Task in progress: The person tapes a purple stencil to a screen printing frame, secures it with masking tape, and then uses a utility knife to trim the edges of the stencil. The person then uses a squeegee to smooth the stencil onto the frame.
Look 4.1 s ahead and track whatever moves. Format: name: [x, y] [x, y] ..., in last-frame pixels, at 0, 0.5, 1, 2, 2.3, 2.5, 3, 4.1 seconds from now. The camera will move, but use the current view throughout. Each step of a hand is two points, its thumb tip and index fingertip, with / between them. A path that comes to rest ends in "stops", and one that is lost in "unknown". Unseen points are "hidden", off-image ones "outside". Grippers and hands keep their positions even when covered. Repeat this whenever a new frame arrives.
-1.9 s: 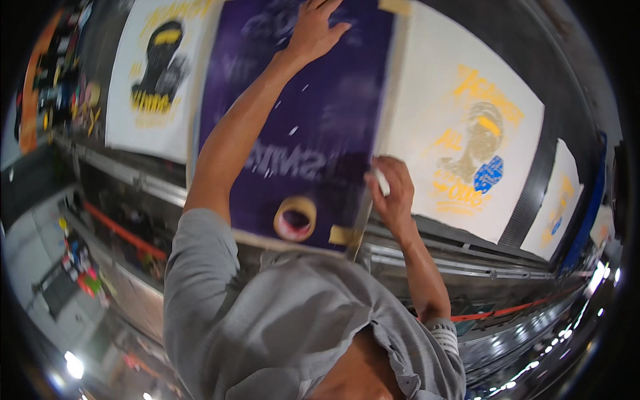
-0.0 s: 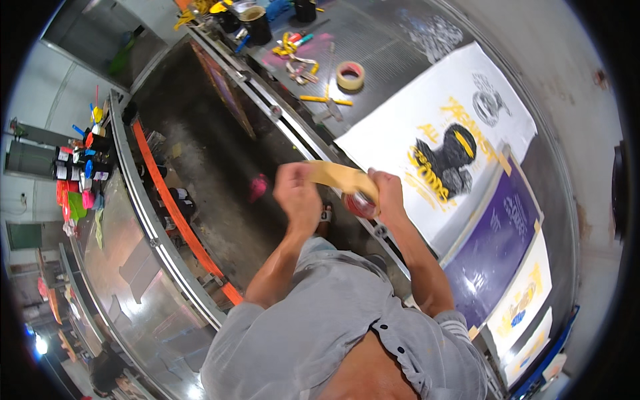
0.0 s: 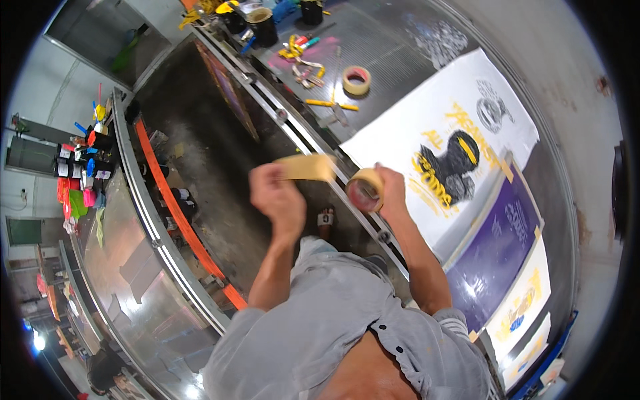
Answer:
masking tape roll: [365, 191] [320, 57] stops
strip of masking tape: [304, 168] [298, 169] [457, 193] [473, 214] [466, 219] [463, 225] [458, 222] [460, 227]
left hand: [282, 166]/[281, 168] [290, 169]/[262, 138] [438, 164]/[438, 147] [470, 210]/[472, 215] [466, 214]/[468, 219] [464, 221]/[464, 214] [459, 221]/[461, 215] [457, 222]/[455, 224]
right hand: [377, 165]/[369, 175] [313, 89]/[315, 78] [464, 197]/[467, 198] [482, 220]/[480, 225] [474, 224]/[473, 230] [482, 232]/[481, 242] [462, 232]/[459, 233] [461, 229]/[462, 228]

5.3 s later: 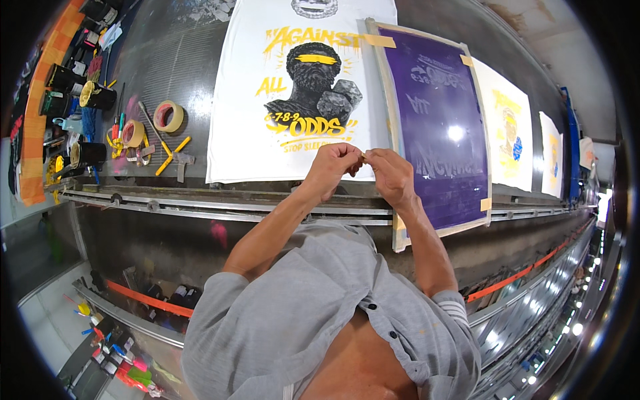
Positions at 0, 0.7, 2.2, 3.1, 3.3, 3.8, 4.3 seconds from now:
purple screen printing frame: [438, 128] [438, 128] [438, 128] [431, 115] [440, 112] [477, 145] [534, 210]
strip of masking tape: [363, 156] [345, 82] [365, 56] hidden hidden hidden hidden
left hand: [360, 153]/[363, 160] [343, 82]/[344, 81] [365, 45]/[363, 54] [359, 39]/[356, 40] [360, 33]/[356, 35] [414, 22]/[405, 33] [446, 52]/[457, 58]
right hand: [373, 161]/[370, 155] [351, 86]/[353, 87] [367, 60]/[370, 50] [495, 141]/[490, 153] [508, 142]/[500, 149] [547, 197]/[539, 198] [567, 256]/[556, 255]

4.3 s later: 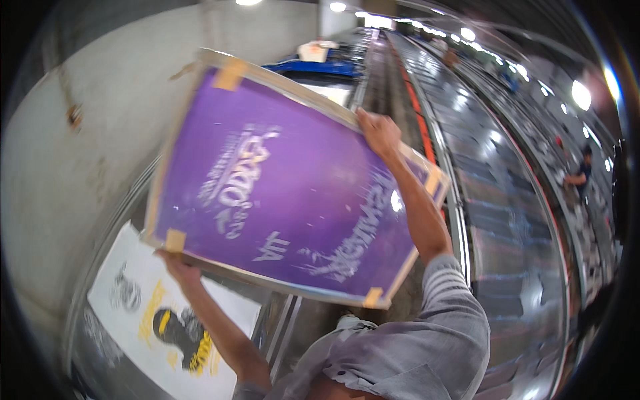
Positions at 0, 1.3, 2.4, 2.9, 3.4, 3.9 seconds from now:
purple screen printing frame: [290, 185] [262, 181] [277, 199] [282, 202] [285, 205] [287, 207]
left hand: [153, 251]/[166, 235] [274, 222]/[276, 230] [294, 226]/[271, 227] stops
right hand: [360, 111]/[366, 125] [305, 144]/[308, 142] [315, 155]/[312, 149] stops

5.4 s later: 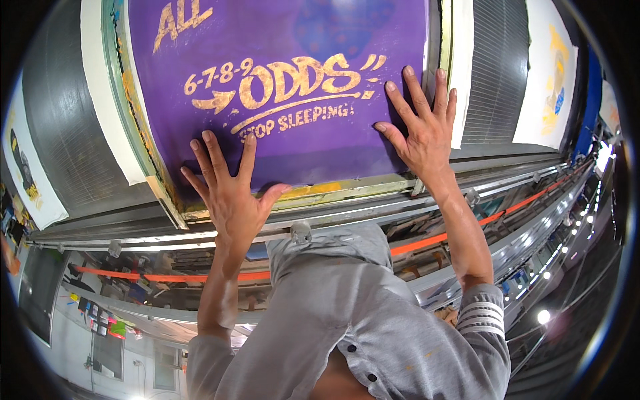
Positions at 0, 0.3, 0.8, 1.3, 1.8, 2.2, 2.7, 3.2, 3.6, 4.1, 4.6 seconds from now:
red-handled screwdriver: hidden hidden hidden hidden hidden hidden hidden hidden [14, 207] [14, 207] [13, 184]
left hand: [282, 185]/[251, 135] [288, 187]/[251, 139] [283, 188]/[248, 145] outside outside outside outside [50, 206]/[51, 199] [88, 266]/[88, 265] [148, 265]/[152, 262] [121, 282]/[125, 279]
right hand: [376, 126]/[388, 86] [375, 127]/[386, 87] [370, 131]/[381, 93] [372, 146]/[380, 110] [370, 157]/[376, 119] [372, 154]/[379, 118] [386, 117]/[395, 84] [406, 61]/[416, 41] [85, 81]/[86, 61] [15, 199]/[15, 194] [15, 181]/[17, 179]

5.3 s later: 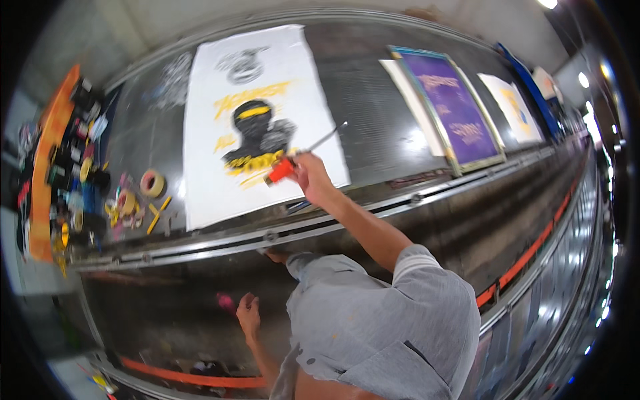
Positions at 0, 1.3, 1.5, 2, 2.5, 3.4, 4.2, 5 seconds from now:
purple screen printing frame: [448, 105] [448, 105] [448, 105] [448, 105] [448, 105] [478, 112] [449, 110] [449, 115]
red-handled screwdriver: [300, 158] [506, 200] [506, 199] [507, 198] [508, 198] [530, 185] [486, 125] [492, 127]
left hand: [255, 299]/[250, 295] [499, 182]/[498, 170] [501, 183]/[499, 170] [500, 183]/[498, 171] [500, 183]/[499, 171] [512, 182]/[509, 169] [430, 143]/[417, 126] [435, 143]/[421, 122]
right hand: [296, 157]/[292, 154] [508, 209]/[504, 212] [508, 208]/[505, 210] [509, 207]/[507, 208] [508, 206]/[508, 207] [528, 187]/[526, 188] [485, 133]/[488, 130] [488, 132]/[490, 131]

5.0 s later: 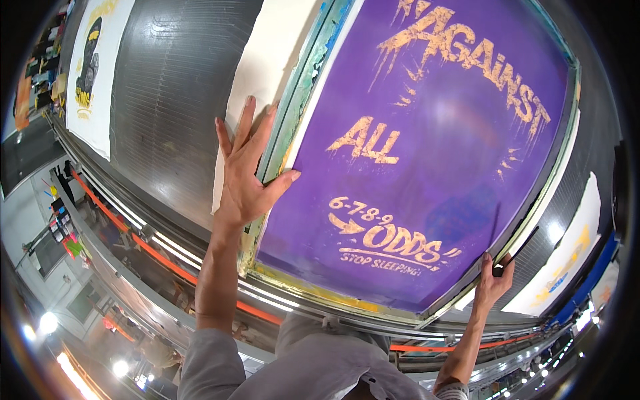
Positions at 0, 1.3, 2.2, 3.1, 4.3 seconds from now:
purple screen printing frame: [425, 145] [424, 145] [428, 152] [478, 118] [426, 170]
red-handled screwdriver: [502, 260] [499, 262] [504, 266] [482, 273] [497, 262]
left hand: [287, 172]/[273, 108] [314, 191]/[300, 131] [393, 234]/[377, 165] [507, 173]/[523, 115] [508, 161]/[509, 121]
right hand: [489, 254]/[497, 255] [491, 254]/[496, 258] [492, 257]/[498, 258] [467, 263]/[489, 264] [481, 253]/[494, 258]

